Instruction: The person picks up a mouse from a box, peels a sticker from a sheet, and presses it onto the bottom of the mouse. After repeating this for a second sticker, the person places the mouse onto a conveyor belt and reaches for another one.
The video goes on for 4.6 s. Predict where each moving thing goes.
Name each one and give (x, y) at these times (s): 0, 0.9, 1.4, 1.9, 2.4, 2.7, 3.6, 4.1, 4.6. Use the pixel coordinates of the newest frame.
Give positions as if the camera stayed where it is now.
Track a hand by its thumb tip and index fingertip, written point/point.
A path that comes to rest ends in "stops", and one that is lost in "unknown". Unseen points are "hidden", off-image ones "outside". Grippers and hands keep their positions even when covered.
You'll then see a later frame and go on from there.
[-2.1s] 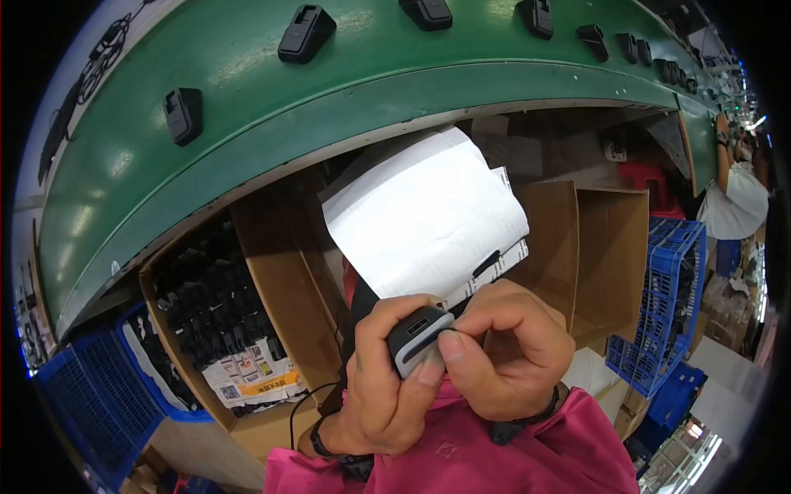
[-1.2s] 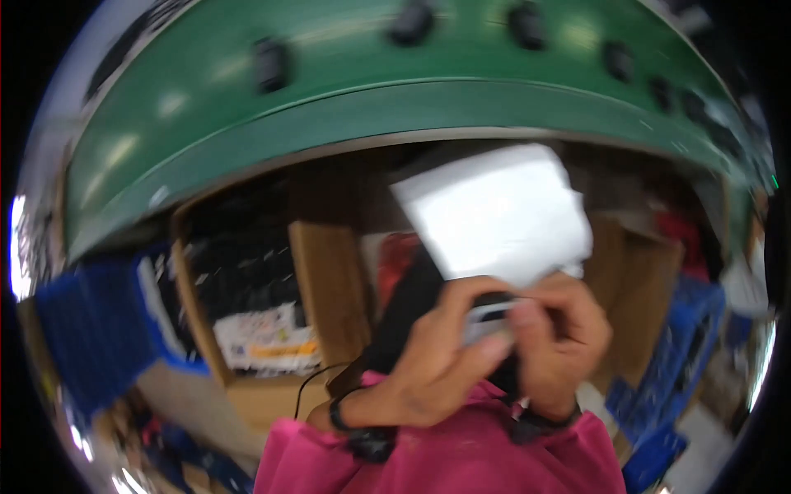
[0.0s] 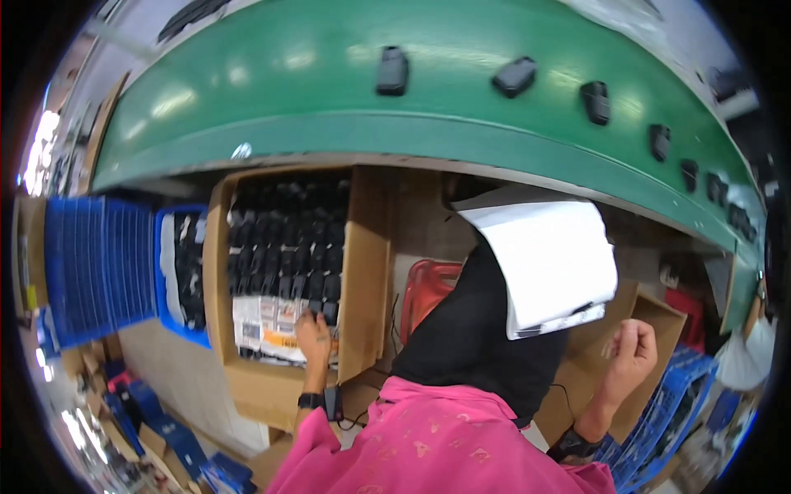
black mouse-like device with grey base: (392, 70) (540, 258) (565, 269) (573, 261) (569, 267) (575, 289) (578, 316) stops
black sticker strip: hidden hidden hidden hidden (577, 315) (608, 300) (601, 311) stops
left hand: (322, 314)/(315, 313) (559, 254)/(545, 199) (586, 259)/(583, 255) (593, 256)/(597, 247) (584, 278)/(594, 246) (591, 302)/(595, 268) (594, 330)/(601, 290) stops
right hand: (632, 322)/(626, 327) (558, 310)/(580, 293) (581, 318)/(596, 297) (566, 308)/(578, 294) (586, 327)/(591, 328) (624, 313)/(625, 312) (622, 319)/(621, 321) (623, 314)/(620, 314) (617, 310)/(617, 309)

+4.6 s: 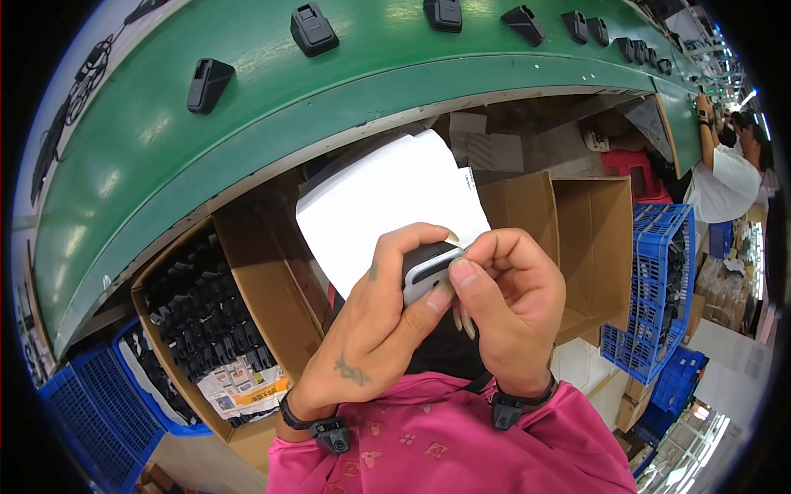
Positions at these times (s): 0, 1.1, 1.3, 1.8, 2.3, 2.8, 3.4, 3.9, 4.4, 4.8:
black mouse-like device with grey base: (431, 274) (322, 273) (329, 273) (390, 286) (413, 322) (421, 326) (408, 327) (444, 340) (403, 313) (403, 304)
black sticker strip: (431, 270) (305, 250) (309, 249) (341, 296) hidden hidden hidden hidden (407, 354) (415, 345)
black sticker strip: hidden hidden hidden (476, 263) (474, 266) (443, 317) (439, 258) (472, 253) (505, 249) (485, 264)
left hand: (443, 291)/(436, 239) (281, 253)/(317, 216) (274, 264)/(320, 215) (376, 308)/(345, 233) (446, 342)/(412, 260) (441, 346)/(430, 287) (435, 349)/(443, 276) (453, 355)/(470, 309) (419, 309)/(434, 285) (378, 283)/(429, 271)
right hand: (465, 261)/(470, 257) (455, 323)/(459, 307) (452, 319)/(458, 309) (462, 332)/(481, 285) (448, 329)/(497, 275) (476, 322)/(477, 313) (486, 291)/(477, 286) (495, 289)/(503, 277) (526, 259)/(533, 256) (516, 269)/(519, 262)

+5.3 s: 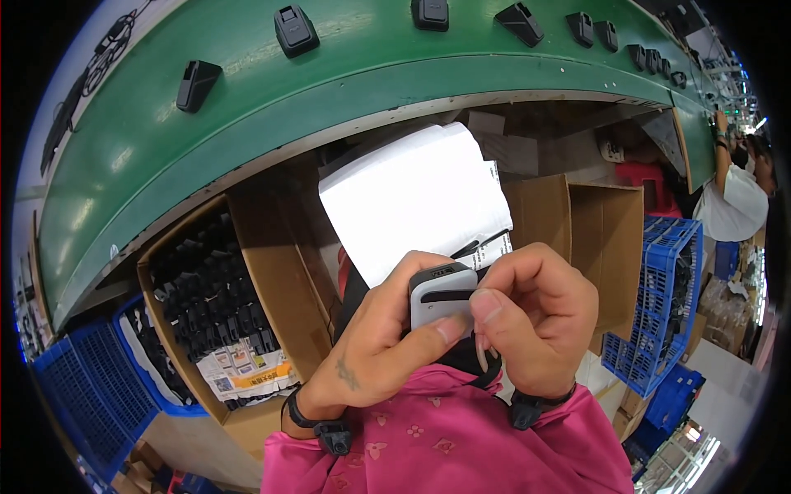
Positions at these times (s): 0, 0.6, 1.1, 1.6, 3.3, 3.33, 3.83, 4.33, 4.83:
black mouse-like device with grey base: (442, 300) (442, 298) (439, 298) (436, 283) hidden hidden hidden hidden hidden
black mouse-like device with grey base: (198, 85) (198, 85) (198, 85) (198, 85) (198, 85) (198, 85) (180, 96) (453, 216) (445, 218)
black sticker strip: (446, 295) (443, 294) (441, 295) (439, 273) hidden hidden hidden hidden hidden
left hand: (460, 322)/(462, 278) (458, 320)/(460, 276) (456, 323)/(451, 272) (450, 305)/(448, 259) (225, 326)/(217, 324) (205, 306)/(195, 302) (189, 91)/(174, 77) (442, 217)/(434, 181) (422, 234)/(429, 175)
right hand: (485, 294)/(492, 293) (478, 295)/(487, 291) (472, 293)/(482, 287) (487, 263)/(498, 275) (583, 233)/(575, 242) (578, 240)/(571, 248) (486, 288)/(492, 277) (454, 261)/(476, 233) (473, 259)/(480, 249)

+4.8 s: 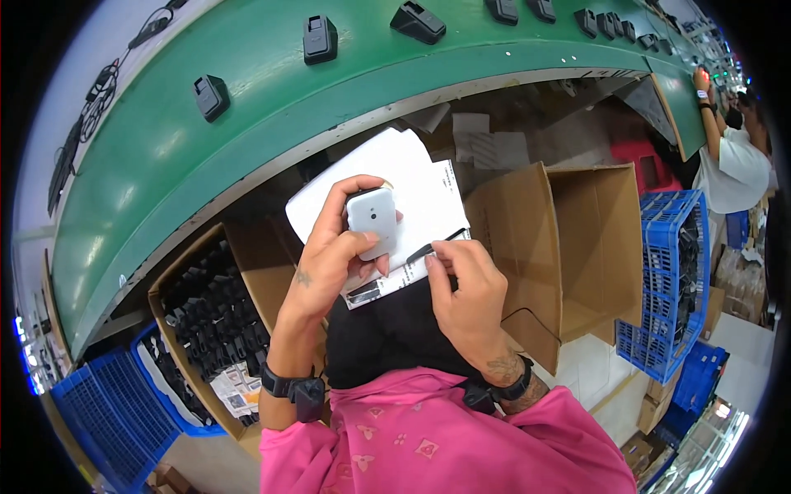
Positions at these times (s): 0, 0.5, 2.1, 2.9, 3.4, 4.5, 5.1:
black mouse-like device with grey base: (372, 222) (364, 225) (393, 283) (390, 275) (387, 271) (375, 217) (381, 212)
black sticker strip: (420, 253) (407, 230) hidden (380, 267) (378, 261) (337, 230) (345, 222)
left hand: (371, 241)/(377, 184) (367, 224)/(364, 183) (389, 297)/(395, 239) (389, 293)/(389, 237) (387, 294)/(384, 234) (374, 212)/(386, 188) (377, 199)/(389, 184)
right hand: (437, 260)/(442, 249) (442, 235)/(441, 232) unknown

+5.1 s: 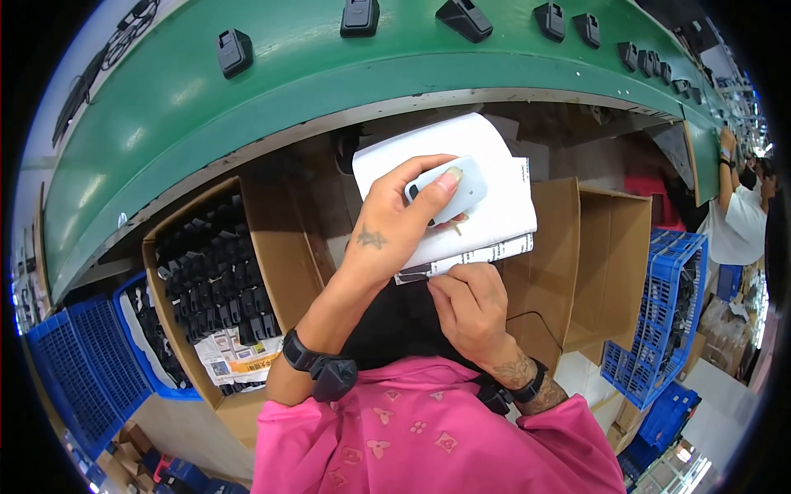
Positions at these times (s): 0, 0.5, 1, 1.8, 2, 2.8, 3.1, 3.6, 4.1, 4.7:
black mouse-like device with grey base: (446, 191) (444, 190) (445, 192) (428, 189) (429, 201) (453, 310) (457, 301) (470, 297) (480, 291) (484, 292)
black sticker strip: (413, 193) (412, 190) (413, 193) (425, 231) (429, 244) hidden hidden hidden hidden hidden
black sticker strip: hidden hidden hidden (467, 280) (485, 272) (510, 254) (506, 245) (533, 221) (494, 293) (492, 291)
left hand: (457, 176)/(459, 165) (455, 170)/(456, 169) (454, 173)/(455, 165) (440, 185)/(441, 158) (443, 198)/(438, 161) (465, 324)/(486, 256) (474, 321)/(483, 245) (494, 317)/(493, 250) (493, 309)/(485, 256) (496, 309)/(491, 262)
right hand: (443, 287)/(441, 279) (435, 313)/(425, 310) (437, 274)/(408, 298) (472, 301)/(469, 299) (491, 292)/(490, 288) (542, 268)/(533, 277) (541, 256)/(540, 244) (558, 233)/(557, 238) (534, 290)/(531, 290) (532, 290)/(527, 284)

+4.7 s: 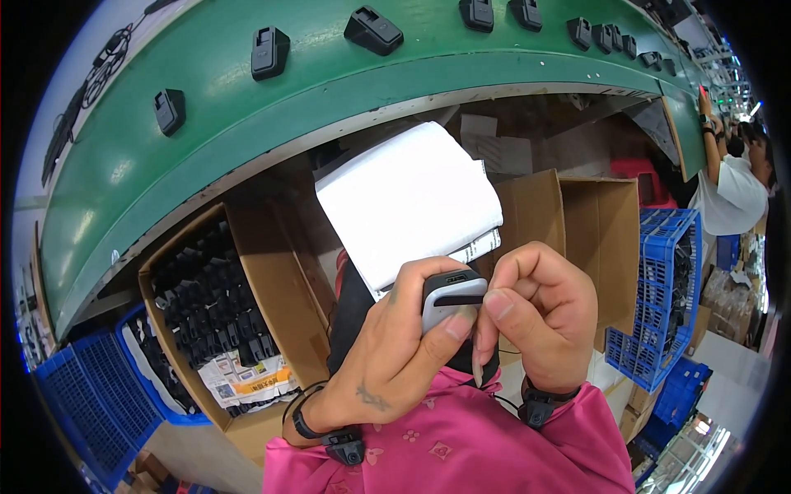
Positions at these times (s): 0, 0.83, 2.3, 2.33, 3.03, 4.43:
black mouse-like device with grey base: (452, 301) (450, 298) (419, 306) (425, 299) (238, 362) hidden
black mouse-like device with grey base: (169, 111) (169, 111) (169, 111) (169, 111) (169, 111) (452, 235)
black sticker strip: (457, 300) (453, 297) (418, 296) (426, 289) hidden hidden
left hand: (464, 317)/(459, 270) (464, 315)/(454, 269) (432, 317)/(432, 276) (434, 314)/(435, 274) (244, 359)/(229, 360) (398, 200)/(433, 191)
right hand: (497, 296)/(494, 290) (489, 291)/(494, 289) (448, 271)/(454, 289) (452, 270)/(459, 292) (547, 224)/(538, 236) (464, 252)/(479, 228)

